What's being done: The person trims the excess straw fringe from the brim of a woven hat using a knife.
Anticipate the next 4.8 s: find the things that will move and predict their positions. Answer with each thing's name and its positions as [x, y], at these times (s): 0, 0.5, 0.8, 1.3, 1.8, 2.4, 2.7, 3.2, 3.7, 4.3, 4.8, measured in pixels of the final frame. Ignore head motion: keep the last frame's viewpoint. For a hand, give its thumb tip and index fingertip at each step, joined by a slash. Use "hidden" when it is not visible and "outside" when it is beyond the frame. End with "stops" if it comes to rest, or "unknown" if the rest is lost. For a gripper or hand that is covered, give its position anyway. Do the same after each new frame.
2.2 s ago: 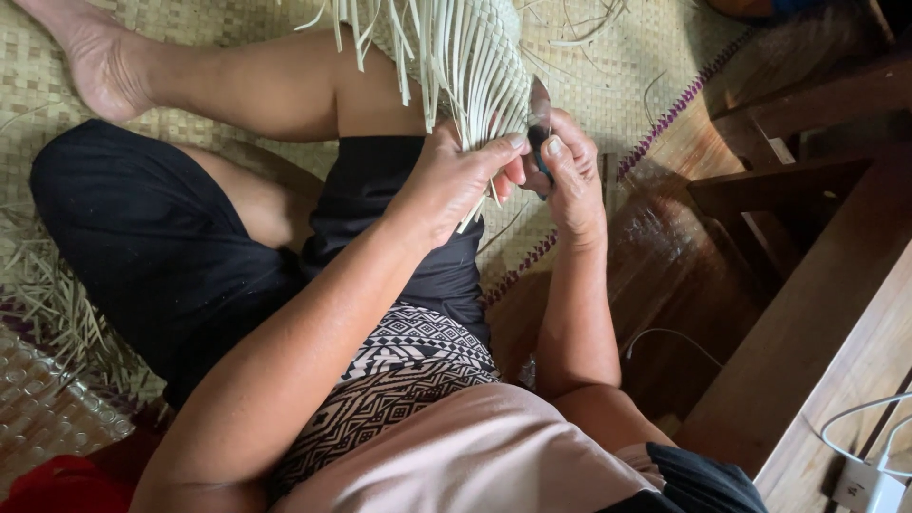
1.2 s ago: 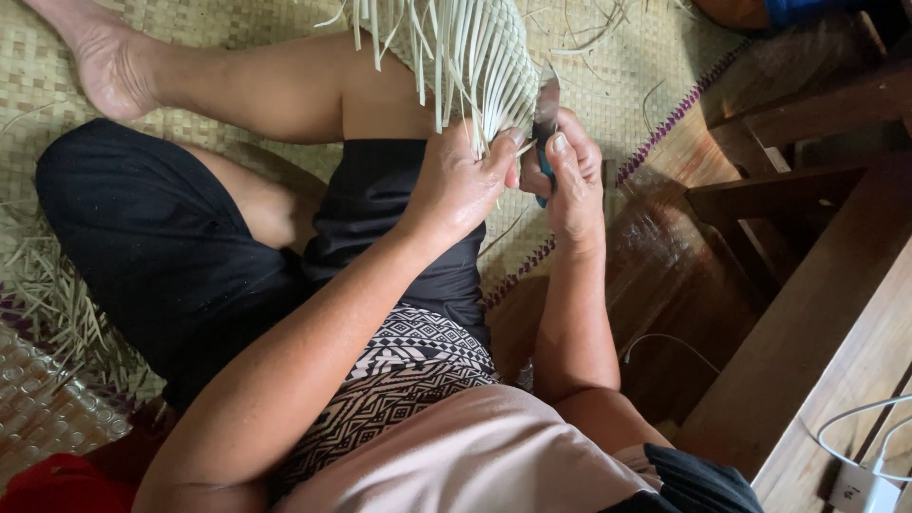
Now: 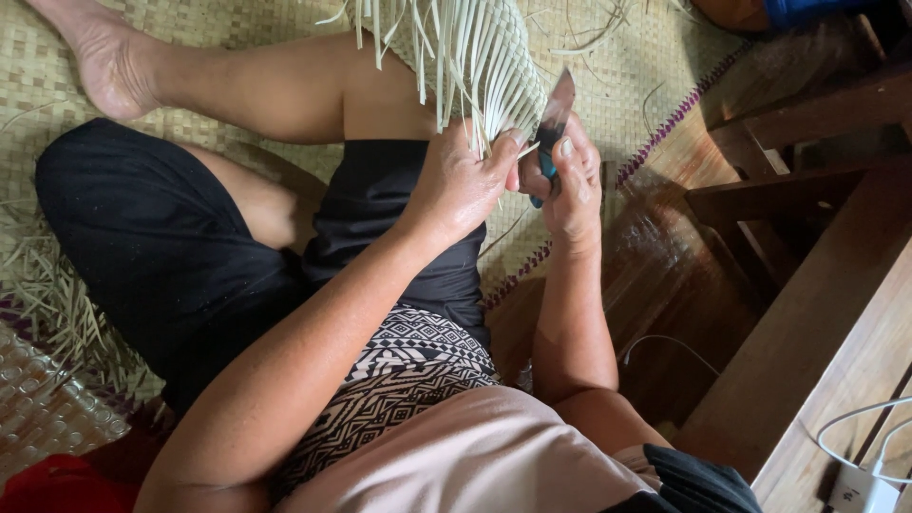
woven straw hat: [467, 46] [468, 46] [471, 44] [468, 39] [474, 37] [466, 39] [467, 39] [462, 42] [475, 35] [464, 0] [475, 23]
knife with teal and black handle: [550, 128] [545, 126] [544, 125] [543, 126] [548, 125] [540, 122] [543, 119] [537, 115] [571, 111] [574, 129] [580, 131]
bunch of straw trimmings: hidden hidden hidden hidden hidden hidden hidden [533, 145] [48, 200] hidden hidden
left hand: [520, 139]/[517, 194] [519, 140]/[516, 194] [529, 140]/[516, 187] [521, 140]/[518, 173] [529, 141]/[510, 183] [520, 140]/[512, 179] [519, 142]/[487, 122] [531, 145]/[514, 189] [55, 241]/[45, 211] [441, 77]/[456, 94] [546, 119]/[544, 161]
right hand: [570, 144]/[539, 106] [563, 142]/[540, 104] [562, 142]/[540, 103] [556, 143]/[539, 105] [567, 137]/[539, 98] [561, 133]/[540, 97] [561, 128]/[537, 95] [550, 128]/[536, 91] [584, 124]/[558, 127] [597, 138]/[564, 109] [604, 136]/[557, 110]

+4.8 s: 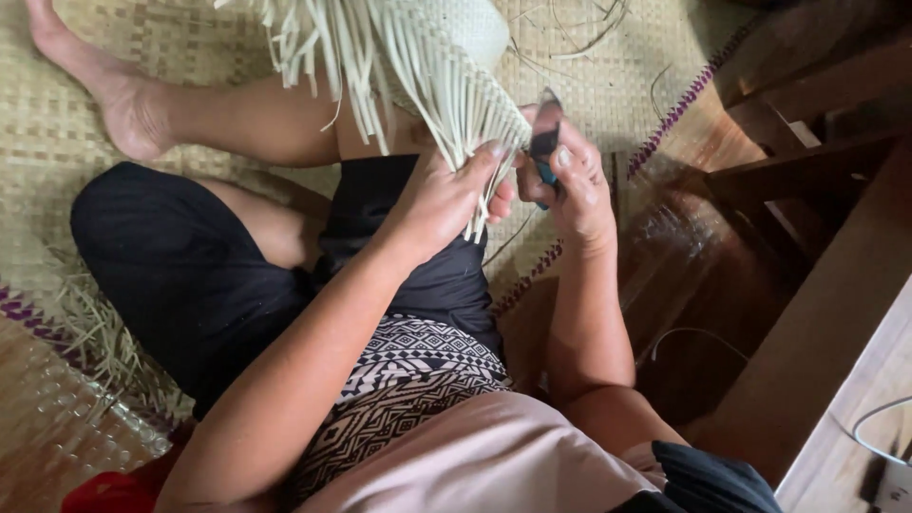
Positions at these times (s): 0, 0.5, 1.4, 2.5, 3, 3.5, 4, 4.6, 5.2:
woven straw hat: [428, 54] [435, 66] [434, 72] [431, 66] stops
knife with teal and black handle: [544, 143] [531, 141] [524, 140] [525, 138] [517, 133] [527, 131] stops
left hand: [506, 136]/[510, 176] [508, 147]/[507, 191] [503, 149]/[500, 192] [498, 149]/[494, 208] [502, 147]/[498, 178] [503, 137]/[498, 188] [502, 142]/[501, 191] [500, 135]/[492, 164] [498, 145]/[496, 186]
right hand: [566, 146]/[522, 124] [549, 150]/[517, 151] [538, 151]/[520, 115] [542, 148]/[516, 114] [530, 150]/[512, 115] [547, 143]/[523, 105] stops

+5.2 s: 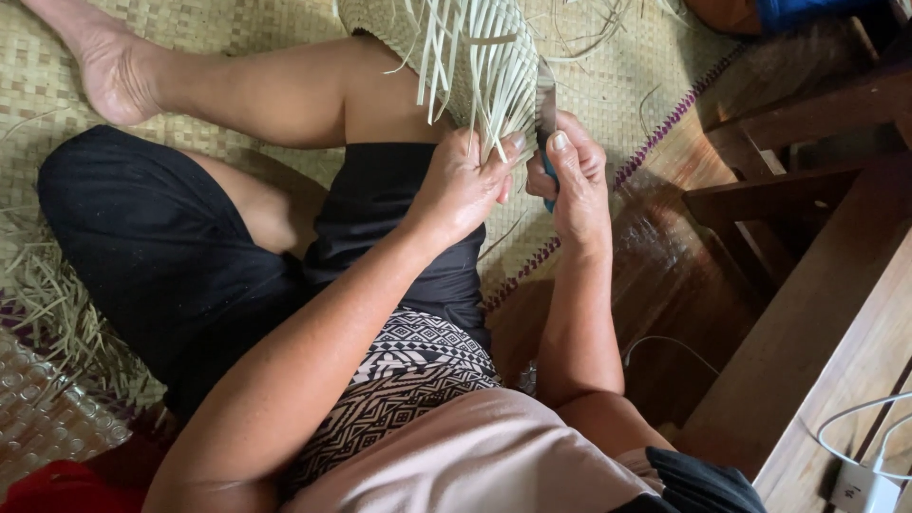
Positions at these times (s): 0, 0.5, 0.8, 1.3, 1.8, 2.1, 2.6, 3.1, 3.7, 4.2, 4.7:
woven straw hat: [456, 51] [454, 42] [475, 36] [489, 17] [461, 32] [472, 38] [472, 34] [465, 48] stops
knife with teal and black handle: [546, 125] [538, 119] [560, 118] [561, 109] [559, 139] [572, 138] [553, 141] [550, 138] stops
bunch of straw trimmings: hidden [526, 163] [271, 204] hidden hidden hidden hidden hidden hidden hidden hidden
left hand: [524, 138]/[516, 180] [537, 152]/[520, 197] [262, 222]/[279, 200] [79, 297]/[83, 280] [453, 99]/[425, 111] [529, 142]/[516, 152] [539, 156]/[530, 196] [525, 156]/[524, 192] [527, 141]/[528, 170] [525, 133]/[517, 178] [522, 141]/[510, 198]
right hand: [564, 137]/[540, 103] [552, 137]/[535, 108] [570, 131]/[549, 109] [574, 133]/[554, 103] [577, 157]/[541, 144] [595, 152]/[555, 140] [572, 154]/[540, 137] [567, 153]/[535, 125] [559, 150]/[538, 112] [555, 151]/[534, 114] [563, 146]/[544, 104]

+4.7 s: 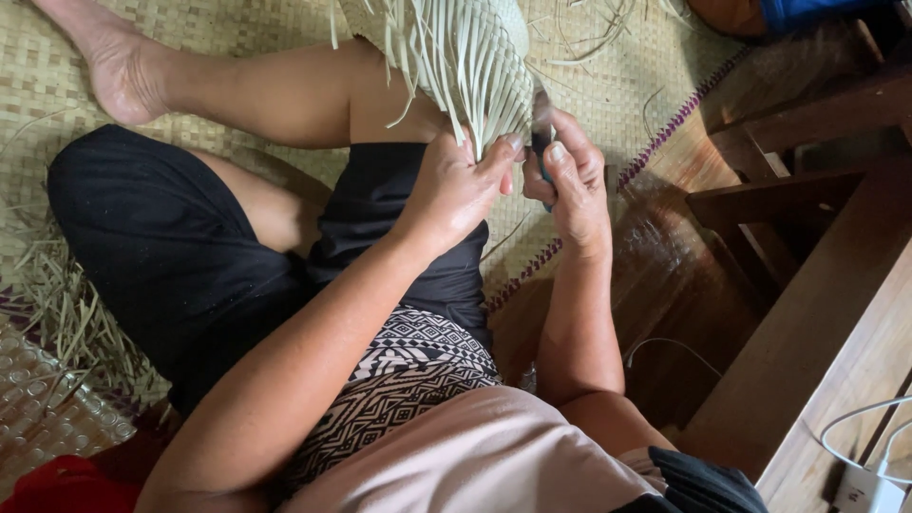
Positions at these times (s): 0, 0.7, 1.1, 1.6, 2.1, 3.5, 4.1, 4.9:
woven straw hat: [456, 51] [457, 51] [456, 33] [461, 51] [469, 65] [489, 79] [486, 75] [487, 25]
knife with teal and black handle: [542, 134] [538, 131] [539, 123] [551, 128] [544, 122] [558, 121] [543, 119] [592, 109]
left hand: [516, 142]/[505, 199] [521, 139]/[516, 185] [528, 145]/[519, 176] [519, 132]/[514, 153] [515, 141]/[518, 162] [524, 132]/[523, 116] [520, 133]/[529, 162] [76, 298]/[87, 280]
right hand: [559, 147]/[540, 104] [552, 144]/[533, 107] [553, 145]/[537, 108] [568, 141]/[548, 97] [556, 135]/[537, 99] [569, 127]/[547, 94] [550, 131]/[535, 95] [604, 124]/[581, 119]

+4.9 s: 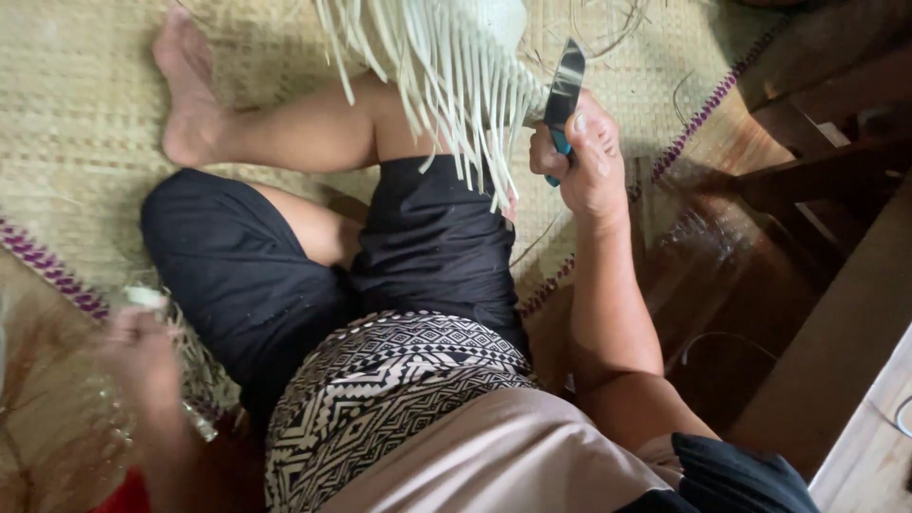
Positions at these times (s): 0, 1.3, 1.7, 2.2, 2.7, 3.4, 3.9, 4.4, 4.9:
woven straw hat: [449, 46] [464, 70] [455, 74] [460, 77] [453, 80] [452, 76] [445, 75] [445, 76] [461, 76]
knife with teal and black handle: [560, 105] [547, 129] [540, 131] [538, 125] [537, 125] [536, 116] [529, 119] [526, 117] [556, 112]
left hand: [148, 323]/[156, 307] [523, 144]/[529, 157] [515, 148]/[522, 159] [518, 143]/[521, 159] [491, 161]/[500, 135] [517, 143]/[516, 157] [499, 139]/[506, 145] [503, 141]/[505, 144] [362, 265]/[380, 217]
right hand: [572, 118]/[552, 116] [563, 141]/[532, 122] [553, 143]/[529, 115] [546, 143]/[526, 111] [550, 138]/[525, 113] [541, 133]/[525, 103] [541, 127]/[516, 89] [538, 128]/[521, 99] [567, 122]/[536, 108]

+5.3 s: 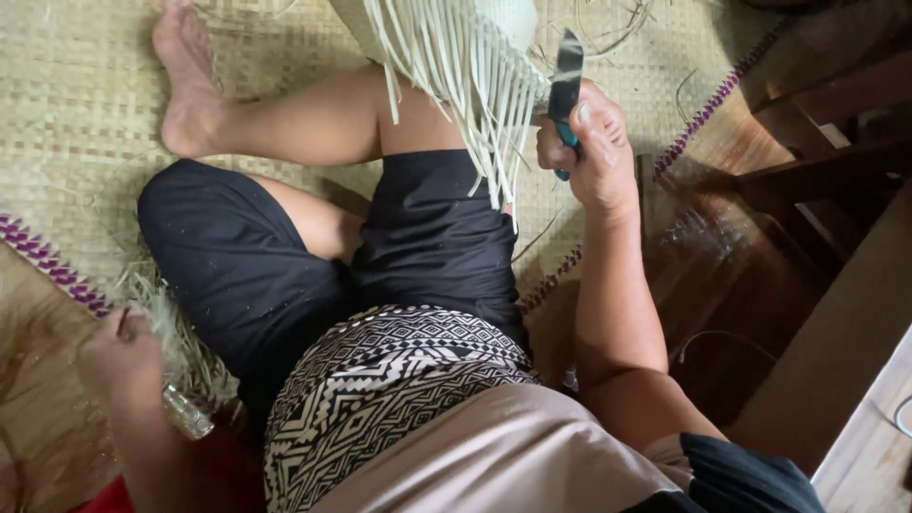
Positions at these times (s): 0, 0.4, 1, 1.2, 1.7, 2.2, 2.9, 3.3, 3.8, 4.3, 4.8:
woven straw hat: [456, 40] [449, 53] [469, 73] [460, 71] [456, 65] [451, 63] stops
knife with teal and black handle: [563, 97] [558, 117] [554, 114] [551, 114] [547, 120] [541, 120] [537, 118] [535, 112] [537, 119] [532, 114] [539, 117]
left hand: [131, 319]/[125, 310] [409, 111]/[421, 121] [516, 127]/[541, 141] [523, 134]/[533, 156] [516, 127]/[530, 151] [524, 130]/[529, 152] [504, 132]/[503, 156] [517, 129]/[524, 147] [501, 130]/[511, 149] [508, 131]/[511, 160] [505, 125]/[514, 137]
right hand: [575, 108]/[552, 108] [570, 131]/[548, 133] [569, 120]/[535, 105] [566, 122]/[532, 118] [561, 130]/[531, 124] [548, 131]/[536, 97] [549, 127]/[526, 96] [547, 125]/[527, 95] [548, 124]/[527, 94] [543, 122]/[529, 90] [549, 125]/[531, 123]

